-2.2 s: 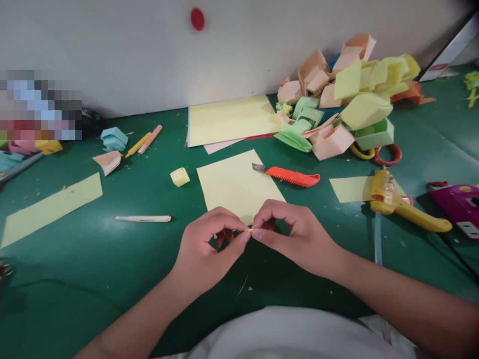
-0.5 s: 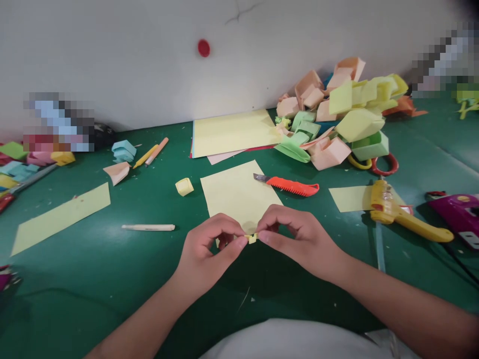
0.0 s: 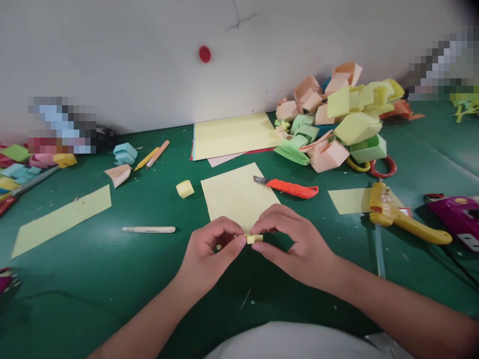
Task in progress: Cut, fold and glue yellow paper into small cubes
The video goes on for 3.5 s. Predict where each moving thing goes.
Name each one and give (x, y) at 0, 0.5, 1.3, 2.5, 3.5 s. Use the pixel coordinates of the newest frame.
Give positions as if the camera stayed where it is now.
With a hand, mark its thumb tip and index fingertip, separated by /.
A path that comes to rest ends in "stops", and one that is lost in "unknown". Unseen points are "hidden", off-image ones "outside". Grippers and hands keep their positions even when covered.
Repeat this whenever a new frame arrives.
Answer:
small folded yellow paper piece: (254, 238) (255, 237) (252, 240) (248, 230) (252, 229)
left hand: (245, 236)/(244, 244) (244, 244)/(247, 232) (241, 245)/(247, 240) (240, 231)/(242, 230) (243, 231)/(245, 229)
right hand: (257, 243)/(254, 236) (257, 242)/(254, 237) (255, 244)/(252, 241) (426, 217)/(411, 201) unknown

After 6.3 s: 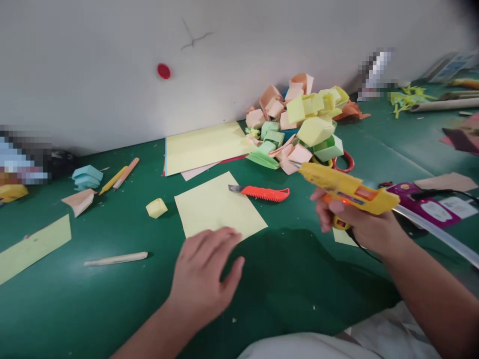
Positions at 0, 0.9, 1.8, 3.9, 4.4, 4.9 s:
yellow hot glue gun: (350, 190) hidden (267, 241) hidden hidden (365, 212)
left hand: (238, 259)/(242, 240) (221, 248)/(223, 250) (222, 248)/(224, 248) (220, 249)/(223, 248) (218, 250)/(220, 248) (216, 248)/(219, 247)

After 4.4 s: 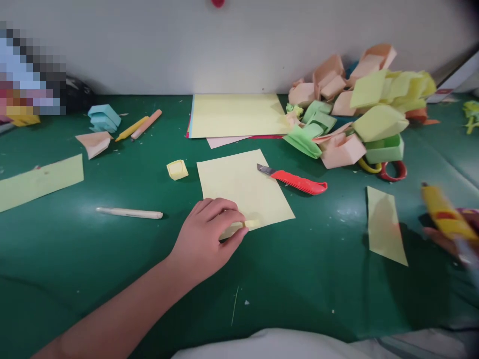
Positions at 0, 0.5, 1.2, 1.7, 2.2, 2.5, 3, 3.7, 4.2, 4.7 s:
small folded yellow paper piece: (251, 224) (250, 223) (251, 221) (251, 222) (250, 223) (250, 222) (250, 220) (251, 223) (267, 255) (268, 260)
yellow hot glue gun: hidden (405, 225) (398, 225) (422, 217) (453, 207) (427, 221) (405, 211) (439, 219) stops
left hand: (241, 225)/(244, 224) (240, 223)/(243, 223) (242, 222)/(243, 221) (243, 222)/(244, 221) (240, 221)/(242, 222) (240, 221)/(243, 222) (239, 221)/(241, 219) (241, 224)/(245, 221) (250, 251)/(257, 248) (251, 255)/(259, 252)

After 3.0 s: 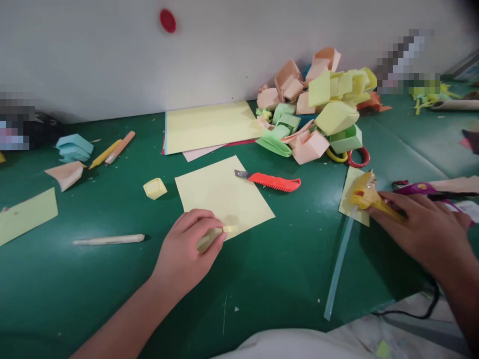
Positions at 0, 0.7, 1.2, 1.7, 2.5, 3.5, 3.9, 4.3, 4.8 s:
small folded yellow paper piece: (230, 229) (229, 232) (242, 262) (244, 267) (227, 253) (229, 253) (231, 255) stops
yellow hot glue gun: (369, 196) (368, 207) stops
left hand: (220, 232)/(221, 230) (220, 235)/(223, 232) (227, 262)/(231, 258) (229, 265)/(234, 261) (213, 252)/(220, 249) (214, 251)/(224, 248) (218, 252)/(224, 247) stops
right hand: (373, 207)/(380, 195) (339, 222)/(329, 204) (244, 270)/(243, 262) (254, 274)/(243, 265) (254, 227)/(254, 235) (338, 153)/(334, 138) (246, 264)/(231, 245) (241, 257)/(236, 249) (250, 237)/(248, 241)

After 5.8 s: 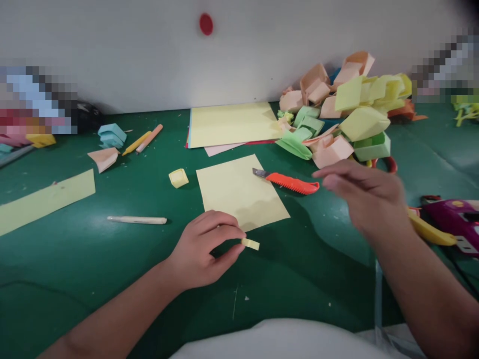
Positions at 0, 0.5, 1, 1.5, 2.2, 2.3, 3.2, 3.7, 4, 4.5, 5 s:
small folded yellow paper piece: (251, 243) (250, 243) (252, 245) (252, 245) (251, 245) (251, 244) (252, 244) (252, 240) (240, 223) (244, 228) (245, 230)
left hand: (239, 241)/(248, 239) (242, 241)/(247, 239) (241, 243)/(249, 241) (240, 242)/(247, 240) (241, 243)/(247, 241) (240, 242)/(248, 239) (248, 245)/(250, 242) (240, 239)/(247, 238) (230, 225)/(234, 224) (231, 229)/(236, 226) (233, 230)/(238, 229)
right hand: (320, 181)/(312, 178) (258, 239)/(256, 246) (305, 188)/(306, 192) unknown

